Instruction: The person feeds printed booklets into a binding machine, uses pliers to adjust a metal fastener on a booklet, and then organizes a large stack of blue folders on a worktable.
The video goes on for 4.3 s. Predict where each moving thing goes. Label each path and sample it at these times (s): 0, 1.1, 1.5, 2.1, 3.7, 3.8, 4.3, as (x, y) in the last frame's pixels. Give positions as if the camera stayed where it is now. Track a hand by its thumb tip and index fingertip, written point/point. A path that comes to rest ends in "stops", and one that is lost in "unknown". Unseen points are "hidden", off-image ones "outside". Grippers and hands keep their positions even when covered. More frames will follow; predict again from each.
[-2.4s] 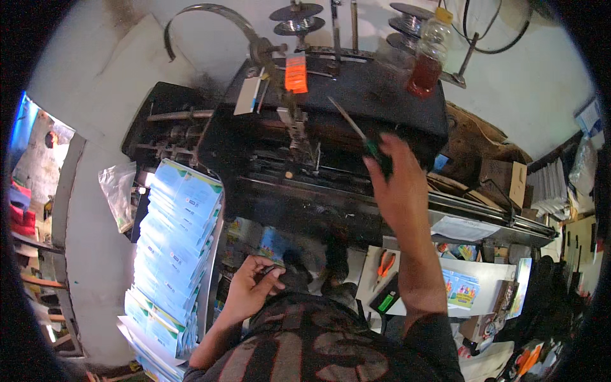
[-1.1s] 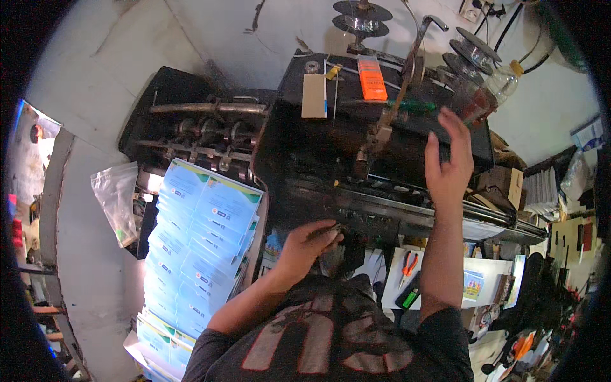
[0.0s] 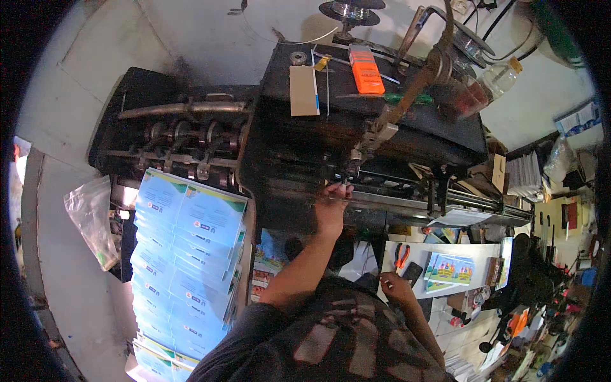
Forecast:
left hand: (341, 188)/(340, 185) (345, 190)/(342, 183) (340, 190)/(336, 184) (339, 190)/(336, 187) (339, 182)/(336, 180) (342, 182)/(339, 180) (339, 186)/(328, 176)
right hand: (382, 283)/(382, 275) (387, 293)/(388, 282) (390, 294)/(391, 283) (392, 298)/(392, 292) (394, 302)/(394, 295) stops

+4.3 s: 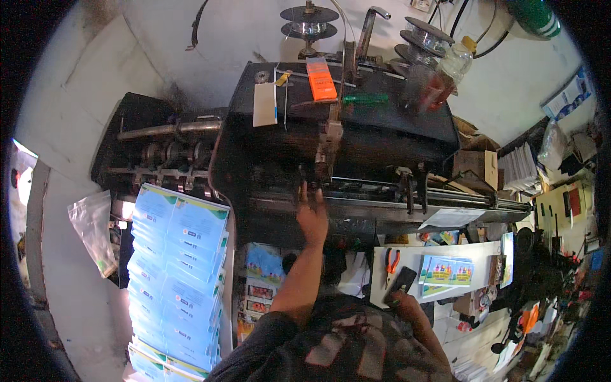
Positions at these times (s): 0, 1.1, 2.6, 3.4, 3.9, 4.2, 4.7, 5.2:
left hand: (320, 194)/(309, 186) (327, 180)/(320, 181) (329, 186)/(322, 188) (298, 195)/(299, 194) (327, 243)/(323, 241) (323, 240)/(319, 239) (351, 271)/(344, 271) (343, 289)/(335, 294)
right hand: (392, 307)/(390, 303) (400, 308)/(400, 301) (393, 309)/(394, 302) (374, 305)/(376, 299) (384, 314)/(382, 310) (384, 335)/(382, 333) (450, 307)/(450, 305) (430, 311)/(432, 311)

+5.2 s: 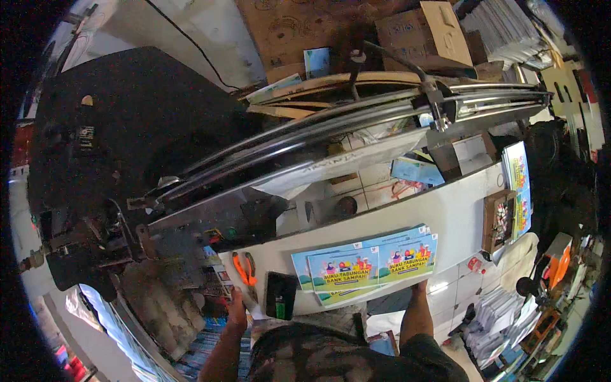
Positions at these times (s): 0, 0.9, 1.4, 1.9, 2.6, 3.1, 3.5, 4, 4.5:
blue and yellow printed booklet: (374, 263) (374, 263) (374, 263) (374, 263) (374, 263) (369, 272) (366, 272) (362, 278) (362, 268)
left hand: (236, 289)/(242, 288) (242, 274)/(241, 270) (242, 274)/(241, 267) (243, 278)/(238, 272) (228, 275)/(237, 272) (233, 276)/(241, 275) (231, 275)/(240, 273) (229, 272)/(241, 267) (190, 209)/(193, 206)
right hand: (412, 263)/(418, 260) (403, 237)/(402, 233) (406, 232)/(406, 227) (423, 237)/(421, 232) (381, 274)/(372, 255) (389, 284)/(378, 263) (394, 280)/(377, 266) (390, 288)/(374, 267) (400, 291)/(388, 268)

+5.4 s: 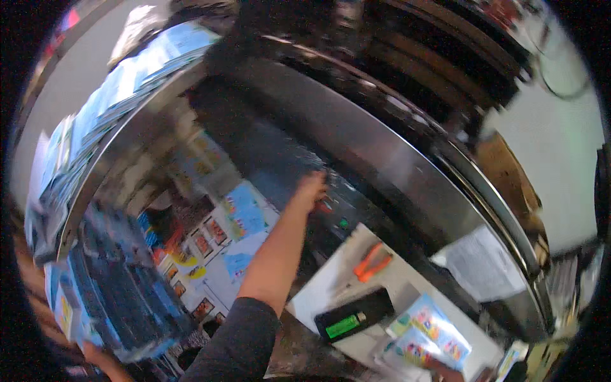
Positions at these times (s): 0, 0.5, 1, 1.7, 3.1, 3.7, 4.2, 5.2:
blue and yellow printed booklet: (420, 354) (507, 214) (254, 65) stops
blue and yellow printed booklet: (434, 325) (434, 325) (423, 342) (426, 350) (409, 372) (499, 235) (471, 192) (441, 152)
left hand: (320, 172)/(322, 175) (300, 189)/(297, 188) (324, 233)/(309, 225) (331, 239)/(317, 234) (330, 241)/(319, 238) (330, 241)/(317, 237) (328, 240)/(316, 239) (334, 238)/(321, 240)
right hand: (433, 379)/(431, 367) (507, 244)/(508, 220) (405, 376)/(422, 355) (465, 364)/(470, 353) outside/(427, 365) (496, 272)/(498, 254) (413, 381)/(429, 354) (463, 188)/(463, 162)

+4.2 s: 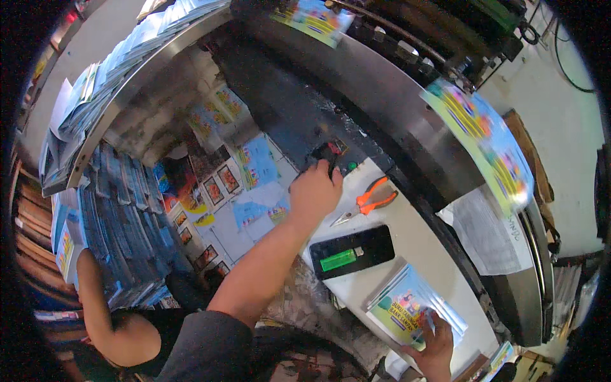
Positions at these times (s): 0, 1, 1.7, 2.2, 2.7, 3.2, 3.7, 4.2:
blue and yellow printed booklet: (482, 143) (453, 99) (456, 102) (455, 103) (454, 105) (476, 126) (577, 271) (479, 360)
left hand: (336, 171)/(325, 171) (342, 170)/(330, 173) (338, 171)/(327, 172) (334, 170)/(324, 172) (335, 169)/(326, 173) (328, 168)/(319, 172) (318, 166)/(309, 164) (318, 159)/(309, 154)
right hand: (404, 350)/(425, 319) (474, 135)/(473, 106) (475, 131)/(473, 115) (486, 134)/(481, 116) (494, 145)/(487, 126) (521, 189)/(521, 174) (559, 338)/(560, 333) outside

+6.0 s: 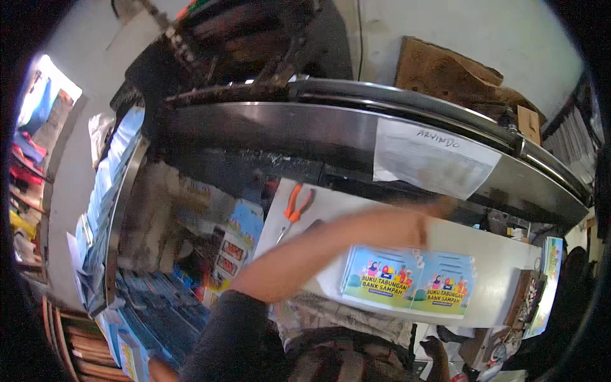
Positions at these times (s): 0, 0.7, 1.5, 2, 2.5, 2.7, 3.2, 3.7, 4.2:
blue and yellow printed booklet: (409, 282) (395, 300) outside (352, 106) stops
left hand: (373, 163)/(372, 154) (245, 203)/(244, 203) (260, 212)/(254, 209) (266, 213)/(263, 213) (268, 211)/(267, 212) (256, 173)/(257, 177) (265, 150)/(270, 153) (260, 171)/(257, 171) (283, 202)/(275, 201)
right hand: (422, 346)/(428, 341) (394, 327)/(403, 294) (503, 79)/(477, 39) (429, 277)/(423, 249) (423, 308)/(426, 272) (420, 310)/(427, 273) (422, 322)/(429, 282) (431, 316)/(437, 281) (441, 309)/(434, 279)

